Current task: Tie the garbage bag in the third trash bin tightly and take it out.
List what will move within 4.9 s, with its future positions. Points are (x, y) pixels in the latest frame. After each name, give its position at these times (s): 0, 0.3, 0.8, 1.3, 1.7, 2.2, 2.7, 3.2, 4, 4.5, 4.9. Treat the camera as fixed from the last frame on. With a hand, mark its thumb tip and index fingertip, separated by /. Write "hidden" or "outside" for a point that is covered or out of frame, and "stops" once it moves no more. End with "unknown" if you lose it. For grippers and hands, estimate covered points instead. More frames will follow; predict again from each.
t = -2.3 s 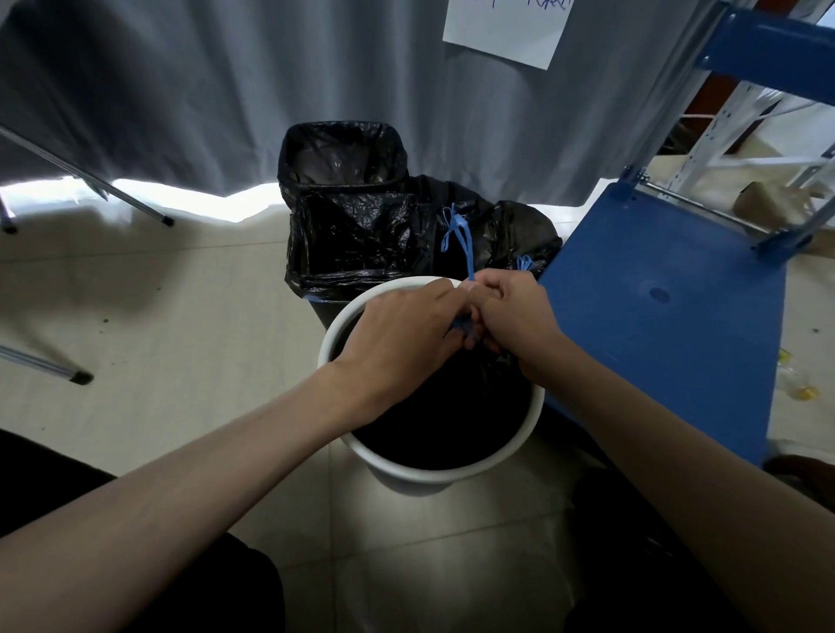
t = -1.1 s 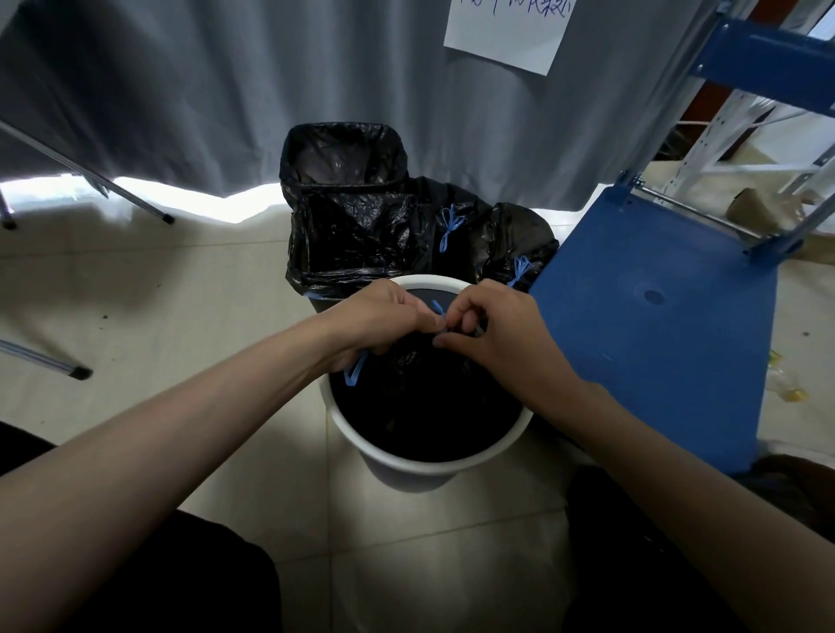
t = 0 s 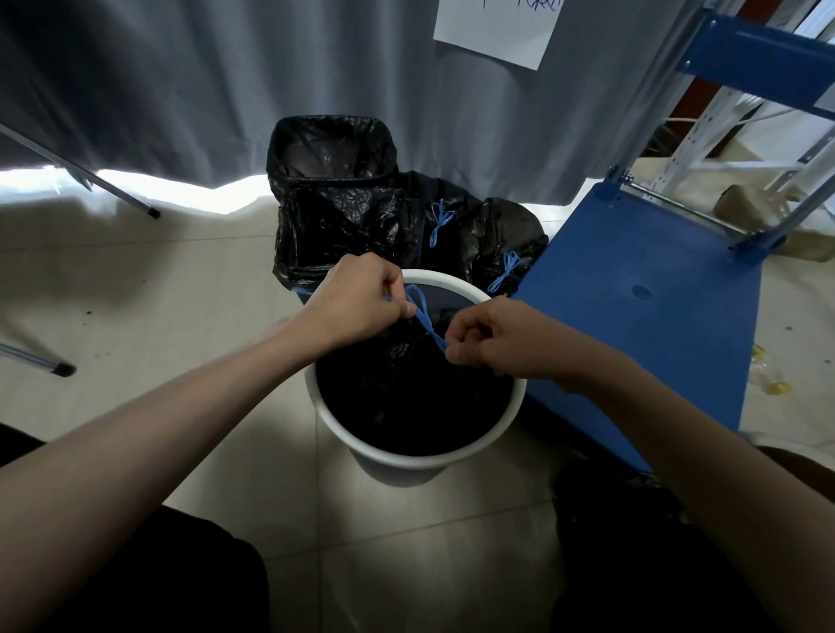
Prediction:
left hand: (415, 309)/(398, 312) (413, 312)/(389, 315) (407, 313)/(387, 317) (395, 324)/(383, 329) (389, 318)/(380, 320) (420, 261)/(410, 277) (435, 327)/(445, 285) (438, 301)/(433, 293) (431, 302)/(424, 296) (438, 324)/(425, 308) (445, 331)/(421, 318)
right hand: (445, 351)/(454, 359) (444, 314)/(445, 322) (458, 343)/(458, 350) (455, 347)/(458, 355) (439, 295)/(426, 305) (408, 312)/(399, 314) (440, 285)/(423, 305) (438, 286)/(423, 303) (444, 287)/(432, 291) (436, 292)/(442, 303) (445, 286)/(439, 308)

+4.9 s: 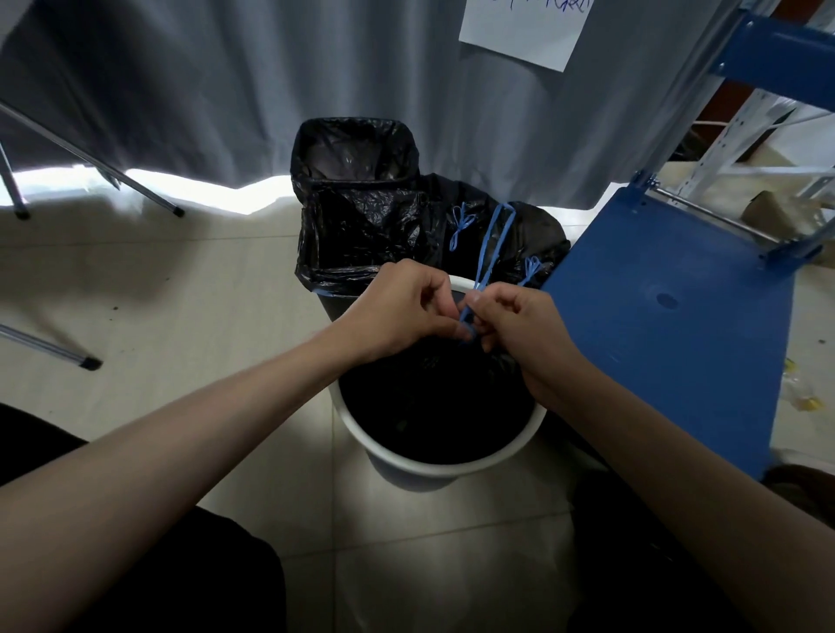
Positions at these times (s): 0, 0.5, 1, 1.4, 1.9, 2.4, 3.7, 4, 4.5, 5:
left hand: (470, 338)/(445, 325) (461, 333)/(448, 331) (472, 333)/(457, 336) (472, 329)/(450, 332) (470, 331)/(452, 339) (454, 329)/(439, 327) (442, 323)/(439, 324) (436, 318)/(434, 316) (426, 315)/(427, 312) (426, 311)/(431, 312)
right hand: (471, 293)/(463, 315) (484, 295)/(484, 318) (474, 309)/(470, 320) (467, 312)/(472, 319) (473, 304)/(485, 314) (466, 303)/(467, 284) (445, 338)/(453, 340) (452, 331)/(454, 338) (458, 344)/(466, 347) (449, 366)/(446, 365)

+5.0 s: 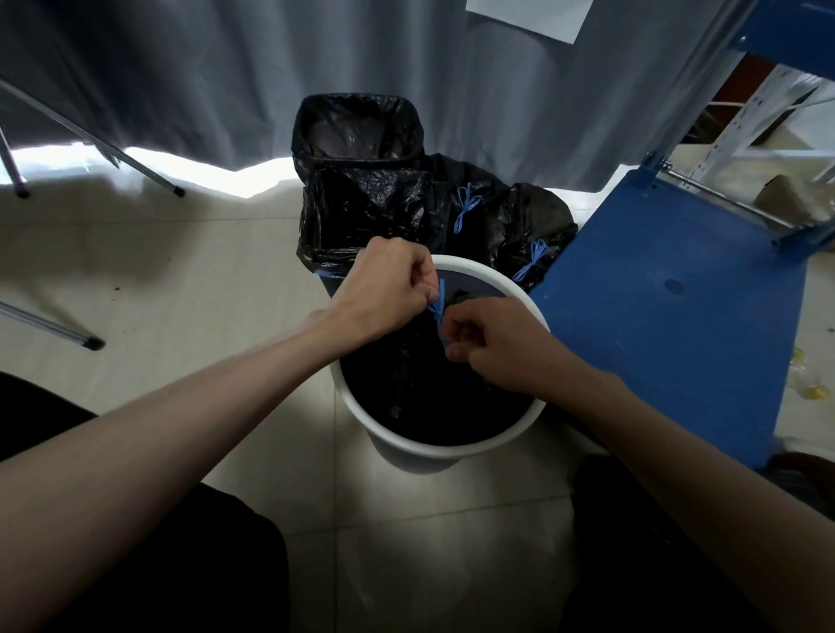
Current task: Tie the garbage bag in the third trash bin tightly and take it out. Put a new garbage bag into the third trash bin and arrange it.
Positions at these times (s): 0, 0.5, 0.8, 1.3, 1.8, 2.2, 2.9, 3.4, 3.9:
filled black garbage bag with blue drawstring: (431, 378) (436, 372) (438, 382) (437, 359) (451, 278) (514, 130) (537, 155) (535, 180) (565, 160)
left hand: (429, 292)/(434, 293) (412, 323)/(402, 292) (423, 347)/(411, 316) (405, 280)/(413, 276) (419, 65)/(420, 72) outside (531, 102)/(536, 112) (552, 157)/(537, 171) (535, 204)/(528, 192)
right hand: (452, 348)/(449, 347) (470, 331)/(475, 300) (454, 356)/(455, 345) (461, 288)/(467, 299) (543, 62)/(534, 64) outside (581, 110)/(579, 109) (585, 149)/(596, 154) (537, 218)/(543, 195)

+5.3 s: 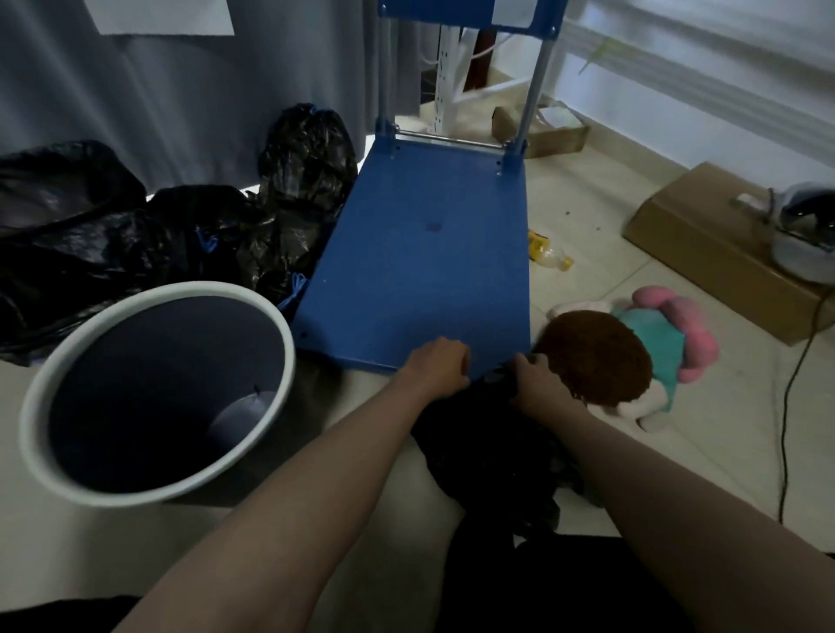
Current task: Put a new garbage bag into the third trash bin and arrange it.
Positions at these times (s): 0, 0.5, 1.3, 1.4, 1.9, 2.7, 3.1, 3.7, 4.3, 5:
new empty black garbage bag: (489, 446) (498, 453) (478, 440) (479, 431) (455, 388) (454, 391) (178, 202) (125, 366) (183, 392) (156, 412)
left hand: (464, 379)/(463, 367) (467, 391)/(460, 379) (461, 394)/(455, 360) (462, 372)/(456, 359) (355, 239)/(347, 260) (407, 314)/(401, 325) (173, 229)/(173, 190) (96, 334)/(85, 327) (173, 397)/(163, 351) (144, 354)/(152, 383)
right hand: (510, 397)/(513, 369) (486, 348)/(494, 355) (477, 365)/(485, 370) (461, 333)/(468, 342) (329, 156)/(331, 208) (448, 315)/(470, 313) (163, 59)/(131, 56) (148, 328)/(154, 321) (198, 333)/(197, 311) (188, 313)/(182, 300)

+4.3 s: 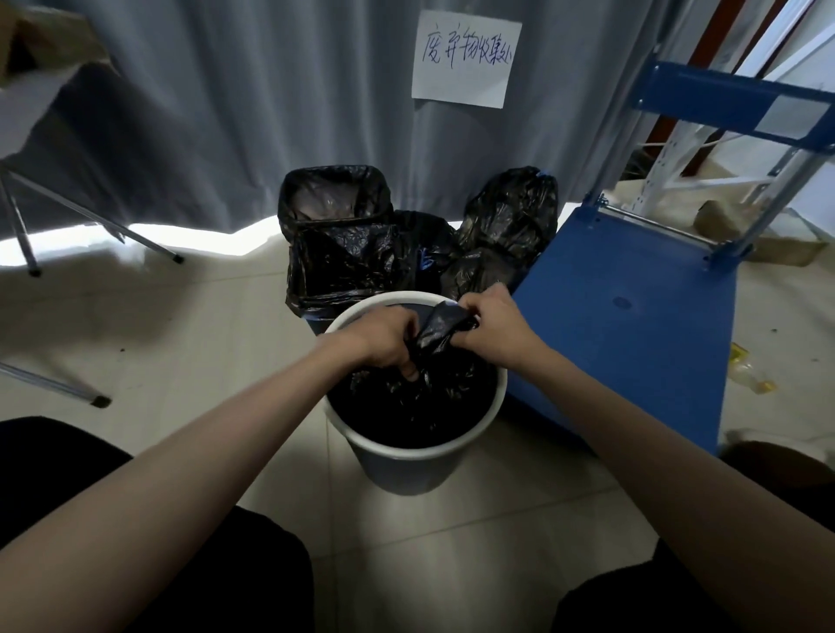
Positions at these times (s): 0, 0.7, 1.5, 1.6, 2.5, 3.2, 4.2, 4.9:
new empty black garbage bag: (417, 378) (409, 388) (421, 377) (421, 377) (417, 370) (414, 371) (400, 391) (396, 390)
left hand: (413, 380)/(414, 342) (445, 345)/(433, 368) (418, 305)/(419, 304) (429, 308)/(425, 307) (391, 282)/(411, 280) (359, 286)/(372, 281) (415, 311)/(415, 295) (410, 311)/(401, 292)
right hand: (447, 338)/(453, 321) (452, 321)/(451, 310) (491, 331)/(482, 323) (488, 345)/(482, 330) (481, 297)/(464, 291) (513, 343)/(498, 349) (457, 355)/(470, 347) (496, 378)/(492, 371)

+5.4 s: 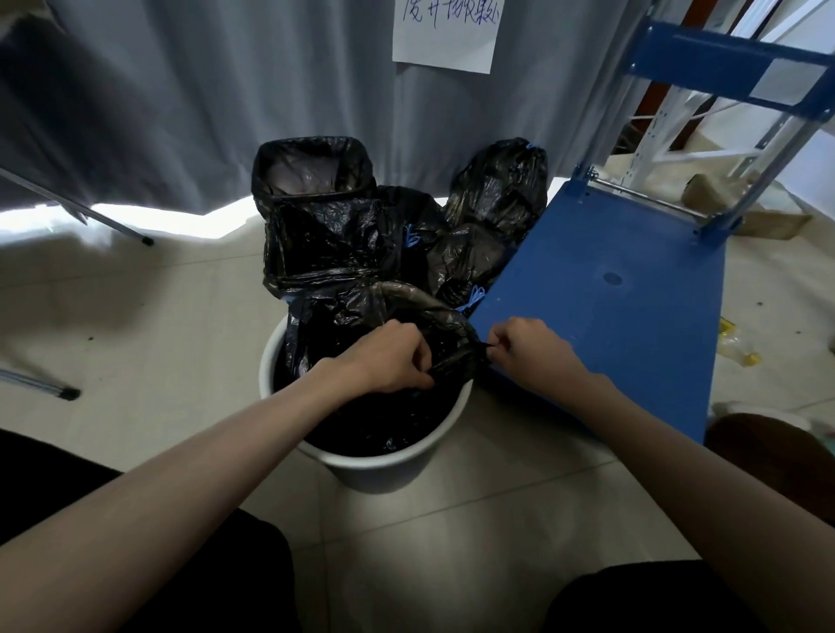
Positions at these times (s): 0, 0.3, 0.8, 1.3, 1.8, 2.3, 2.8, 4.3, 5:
new empty black garbage bag: (378, 363) (373, 370) (386, 368) (385, 366) (382, 372) (378, 381) (371, 386) stops
left hand: (432, 380)/(421, 378) (449, 368)/(435, 364) (418, 389)/(401, 381) (410, 412)/(389, 392) (339, 475)/(327, 432) (318, 460)/(321, 447) (320, 473)/(273, 465) (249, 378)/(251, 381) (283, 317)/(279, 317)
right hand: (494, 348)/(502, 356) (468, 365)/(452, 353) (491, 395)/(509, 382) (457, 406)/(477, 402) (452, 448)/(434, 449) (426, 456)/(422, 436) (404, 470)/(399, 440) (364, 460)/(369, 453) (325, 304)/(314, 288)

